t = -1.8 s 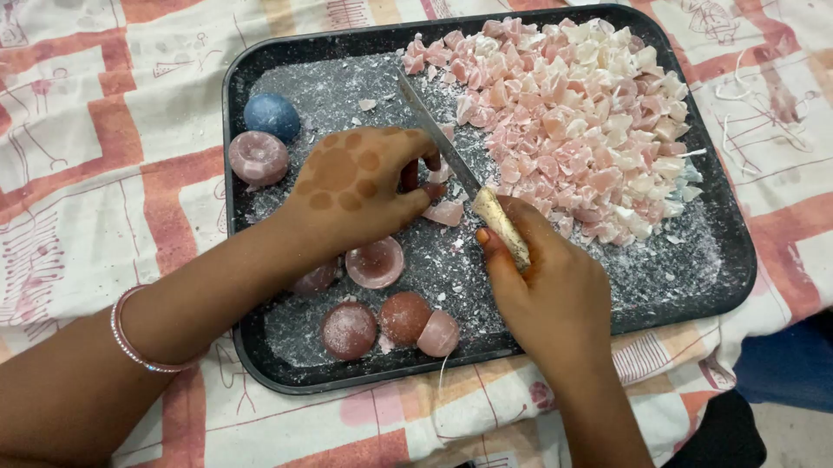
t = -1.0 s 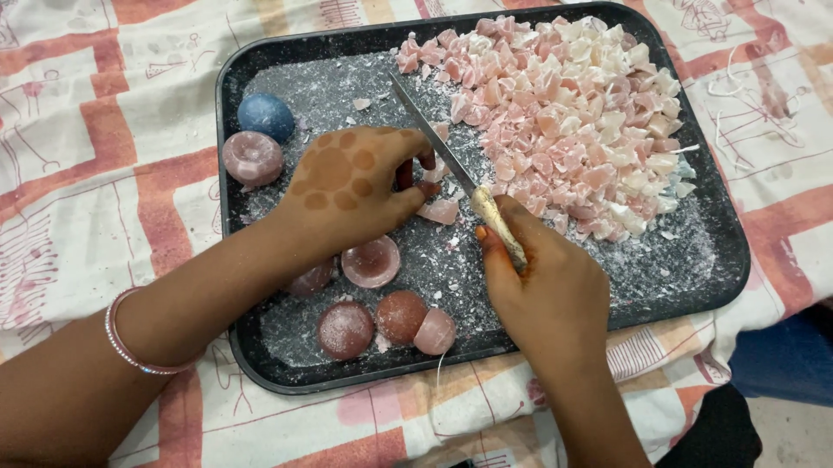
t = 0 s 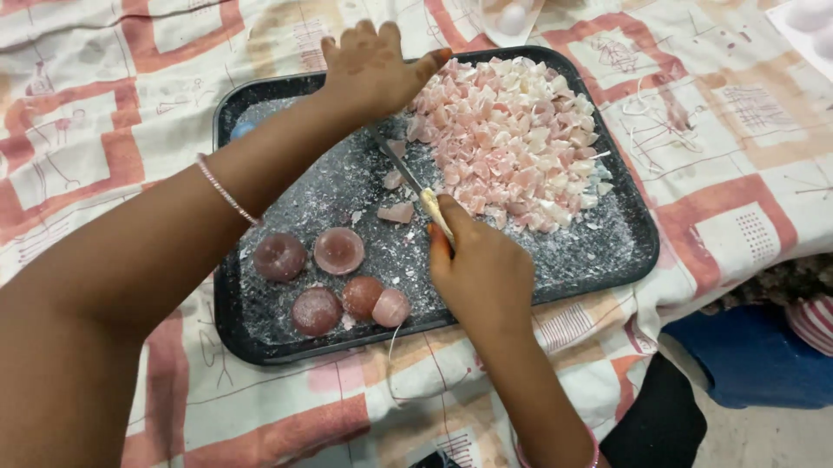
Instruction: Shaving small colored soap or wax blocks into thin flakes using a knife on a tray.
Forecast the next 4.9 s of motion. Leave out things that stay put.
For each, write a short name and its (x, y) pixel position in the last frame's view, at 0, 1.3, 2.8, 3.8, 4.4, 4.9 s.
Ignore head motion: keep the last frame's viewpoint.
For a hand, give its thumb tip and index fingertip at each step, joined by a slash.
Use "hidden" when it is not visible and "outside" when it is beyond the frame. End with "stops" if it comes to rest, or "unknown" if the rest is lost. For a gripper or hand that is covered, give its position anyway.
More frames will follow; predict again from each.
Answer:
knife with cream handle: (411, 181) (408, 180) (436, 149) (407, 172) (438, 133) (397, 166)
pink wax wedge: (396, 212) (396, 212) (396, 212) (351, 118) (388, 160) (388, 177)
left hand: (449, 56)/(394, 35) (453, 69)/(394, 62) (398, 187)/(388, 160) (337, 122)/(334, 138) (382, 163)/(370, 161) (380, 188)/(373, 150)
right hand: (435, 228)/(443, 199) (429, 226)/(435, 197) (452, 208)/(465, 178) (437, 217)/(445, 191) (457, 201)/(470, 175) (432, 219)/(439, 199)

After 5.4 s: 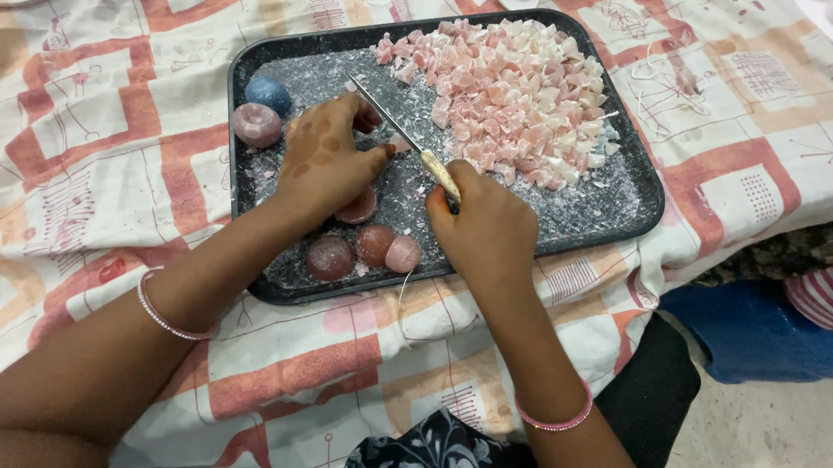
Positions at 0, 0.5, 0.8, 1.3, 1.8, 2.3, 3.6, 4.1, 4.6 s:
left hand: (397, 150)/(372, 123) (401, 162)/(379, 149) (393, 157)/(380, 139) (389, 156)/(383, 142) (389, 157)/(376, 120) (386, 150)/(379, 131) unknown
right hand: (437, 189)/(453, 188) (440, 196)/(460, 198) (438, 194)/(462, 198) (436, 191)/(459, 198) (436, 191)/(459, 198) (437, 191)/(460, 198) (427, 195)/(446, 202) (428, 197)/(448, 205) (426, 199)/(445, 209)

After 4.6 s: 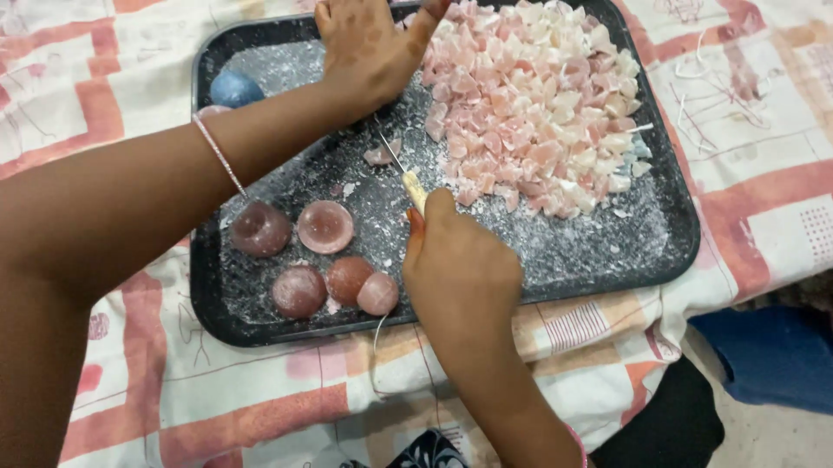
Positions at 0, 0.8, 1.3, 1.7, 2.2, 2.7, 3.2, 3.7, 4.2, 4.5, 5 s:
knife with cream handle: (393, 153) (389, 158) (387, 154) (386, 155) (385, 156) (339, 183) (345, 191) (357, 191) (391, 177) (443, 145) (485, 142)
pile of pink and white wax chunks: (534, 104) (534, 104) (534, 104) (534, 104) (534, 104) (534, 104) (534, 104) (534, 104) (534, 104) (515, 104) (528, 99)
right hand: (414, 214)/(436, 226) (407, 217)/(427, 227) (407, 215)/(425, 222) (420, 221)/(430, 223) (407, 219)/(426, 222) (384, 242)/(413, 244) (375, 237)/(410, 227) (384, 237)/(403, 190) (411, 237)/(405, 184) (457, 231)/(462, 187) (503, 233)/(509, 185)

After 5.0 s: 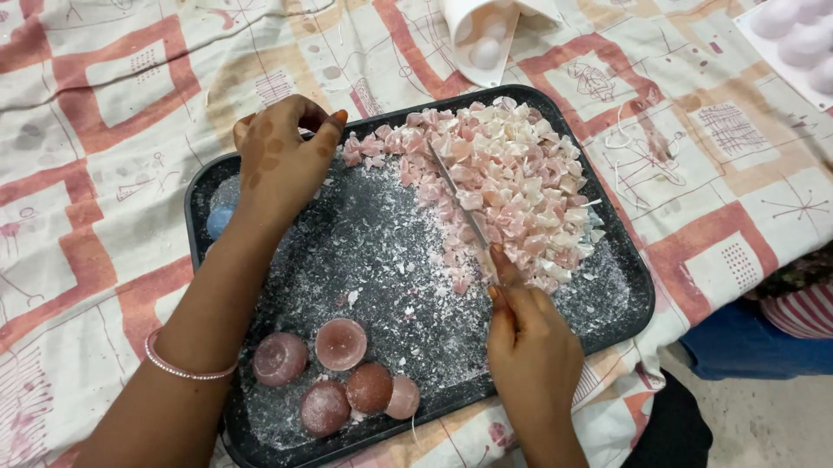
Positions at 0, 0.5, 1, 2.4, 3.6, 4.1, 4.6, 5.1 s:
knife with cream handle: (469, 218) (504, 219) (525, 218) (460, 251) (478, 308) (556, 297) (498, 349) (522, 305)
right hand: (499, 299)/(497, 255) (524, 289)/(533, 248) (546, 280)/(559, 239) (495, 291)/(501, 262) (536, 356)/(535, 313) (603, 350)/(608, 312) (558, 402)/(556, 359) (567, 373)/(573, 334)

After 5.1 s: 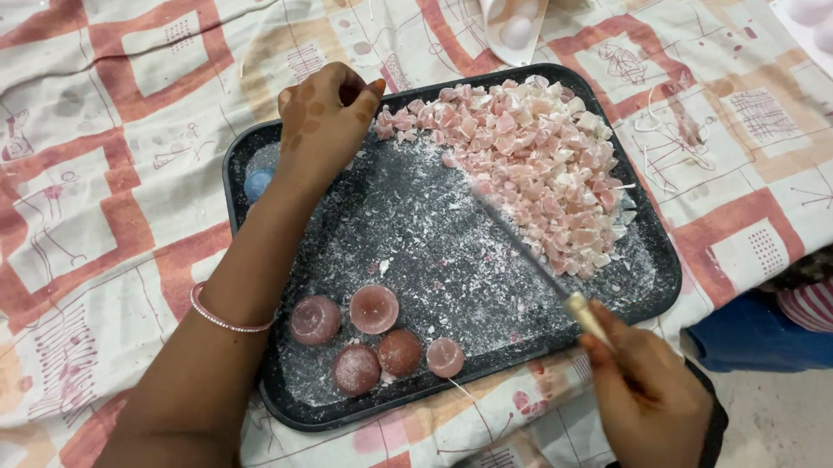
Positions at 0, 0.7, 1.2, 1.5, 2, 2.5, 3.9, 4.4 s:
knife with cream handle: (548, 277) (530, 254) (504, 293) (510, 283) (501, 278) (506, 274) (433, 307) (485, 265)
right hand: (591, 344)/(599, 306) (569, 312)/(569, 282) (572, 358)/(551, 312) (565, 352)/(548, 304) (551, 347)/(530, 292) (568, 348)/(543, 296) (507, 371)/(467, 325) (535, 327)/(513, 278)

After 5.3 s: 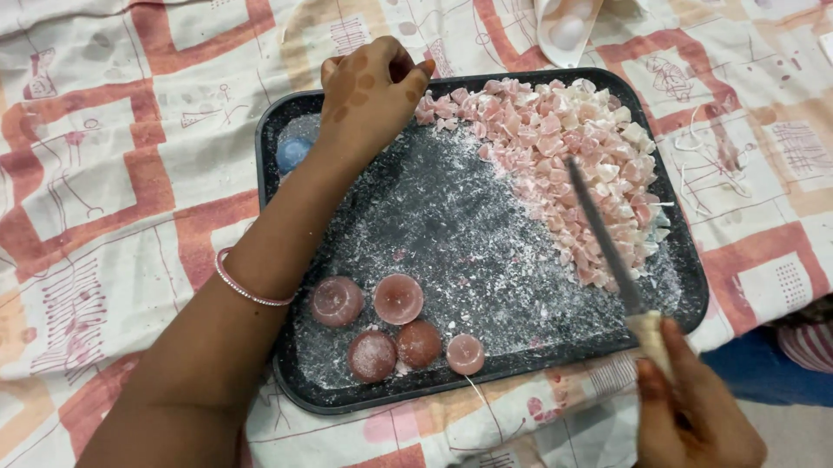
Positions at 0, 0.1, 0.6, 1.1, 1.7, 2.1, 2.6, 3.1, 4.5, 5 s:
knife with cream handle: (623, 282) (573, 301) (587, 309) (579, 309) (560, 307) (634, 233) (707, 138) (682, 120) (649, 139) (652, 146)
left hand: (428, 64)/(405, 79) (429, 67)/(405, 80) (426, 61)/(406, 73) (427, 62)/(406, 73) (422, 57)/(400, 56) (401, 27)/(398, 9) (436, 34)/(410, 20) (436, 31)/(418, 37) (414, 53)/(415, 38) (316, 107)/(278, 57)
right hand: (641, 365)/(666, 330) (597, 374)/(611, 333) (598, 368)/(620, 334) (585, 382)/(608, 354) (568, 368)/(589, 342) (649, 295)/(684, 269) (683, 213)/(703, 206) (669, 188)/(689, 179) (647, 206)/(675, 198) (653, 215)/(676, 211)

